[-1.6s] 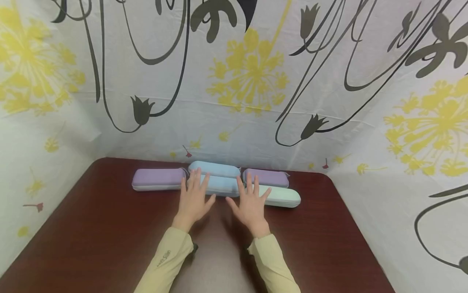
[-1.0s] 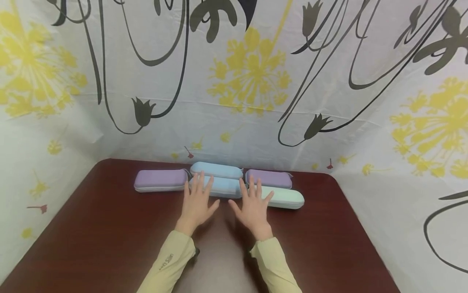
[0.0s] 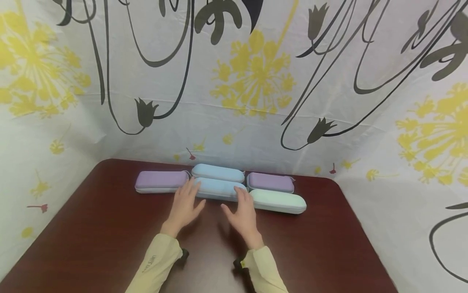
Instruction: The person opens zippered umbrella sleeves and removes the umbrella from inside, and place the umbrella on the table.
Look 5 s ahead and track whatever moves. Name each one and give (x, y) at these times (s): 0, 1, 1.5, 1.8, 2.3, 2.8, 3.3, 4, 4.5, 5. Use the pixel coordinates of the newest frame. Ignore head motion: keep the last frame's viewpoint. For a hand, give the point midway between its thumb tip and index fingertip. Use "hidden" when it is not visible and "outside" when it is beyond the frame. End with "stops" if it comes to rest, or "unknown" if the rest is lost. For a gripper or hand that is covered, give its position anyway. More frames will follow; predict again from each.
lavender zippered umbrella case: (162, 181) (162, 181) (162, 181) (163, 182) (162, 183) (157, 196) (157, 217) (159, 223) (177, 225) (206, 232)
left hand: (206, 191) (159, 179) (150, 176) (150, 179) (147, 184) (142, 198) (142, 217) (139, 224) (158, 226) (185, 230)
right hand: (233, 196) (208, 205) (196, 204) (191, 202) (190, 199) (190, 205) (190, 216) (189, 220) (207, 224) (233, 231)

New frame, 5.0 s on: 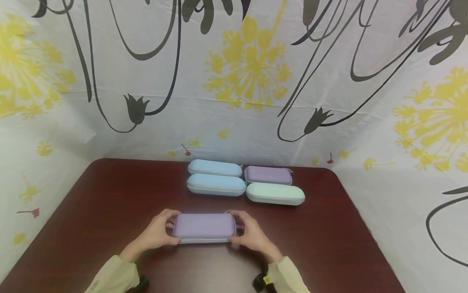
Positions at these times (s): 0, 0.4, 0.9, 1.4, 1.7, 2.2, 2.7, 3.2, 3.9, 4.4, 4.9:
left hand: (184, 228) (189, 227) (189, 227) (190, 227) (192, 226) (192, 227) (192, 229) (191, 229) (190, 235) (190, 242) (192, 246)
right hand: (233, 226) (241, 222) (236, 214) (236, 216) (237, 215) (242, 218) (247, 227) (248, 234) (246, 237) (245, 239) (242, 241)

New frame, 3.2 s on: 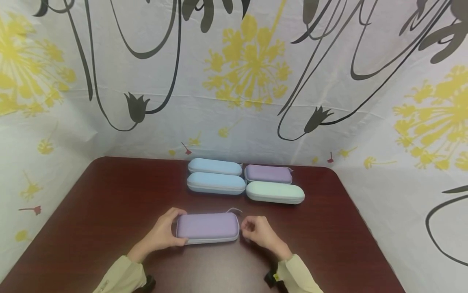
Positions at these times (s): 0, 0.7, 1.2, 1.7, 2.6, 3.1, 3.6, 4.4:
lavender zippered umbrella case: (208, 228) (207, 229) (207, 233) (208, 234) (208, 237) (210, 241) stops
left hand: (191, 227) (190, 232) (190, 240) (192, 244) (193, 252) (203, 259) (209, 260) (209, 210)
right hand: (247, 232) (245, 235) (245, 237) (241, 239) (237, 238) (234, 242) (230, 256) (233, 257)

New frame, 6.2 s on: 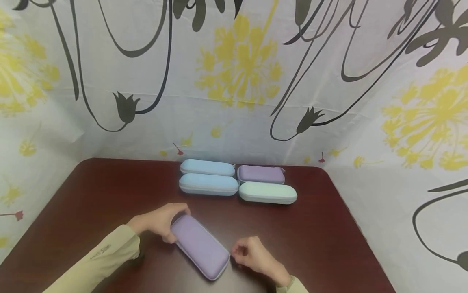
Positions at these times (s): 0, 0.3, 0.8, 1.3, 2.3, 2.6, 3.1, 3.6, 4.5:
lavender zippered umbrella case: (200, 247) (200, 246) (199, 243) (202, 239) (203, 239) (203, 239) (204, 239) (204, 237) (208, 241)
left hand: (187, 228) (184, 232) (183, 239) (185, 243) (185, 244) (185, 244) (185, 243) (183, 236) (200, 212)
right hand: (238, 256) (239, 255) (241, 256) (241, 255) (214, 261) (206, 262) (212, 253) (234, 235) (228, 266)

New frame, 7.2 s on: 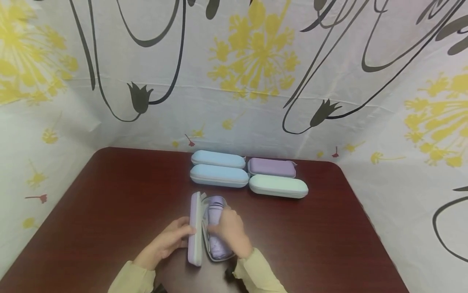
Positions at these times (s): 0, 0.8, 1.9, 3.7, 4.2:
lavender zippered umbrella case: (205, 229) (198, 226) (82, 240) (65, 245) (61, 245)
folded lavender umbrella: (217, 229) (235, 226) (345, 255) (353, 258) (355, 258)
left hand: (200, 225) (190, 223) (69, 234) (65, 241) (66, 227)
right hand: (221, 222) (240, 218) (349, 245) (356, 248) (351, 235)

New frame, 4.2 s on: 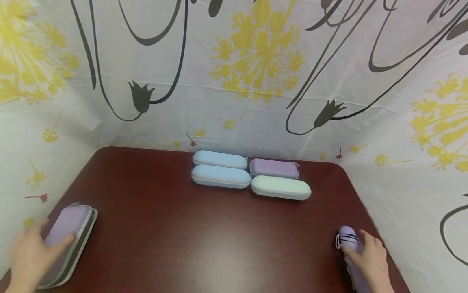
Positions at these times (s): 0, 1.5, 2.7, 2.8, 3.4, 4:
left hand: (66, 228) (163, 195) (195, 172) (195, 171) (199, 172) (196, 174)
right hand: (355, 239) (274, 206) (250, 176) (249, 175) (243, 175) (240, 183)

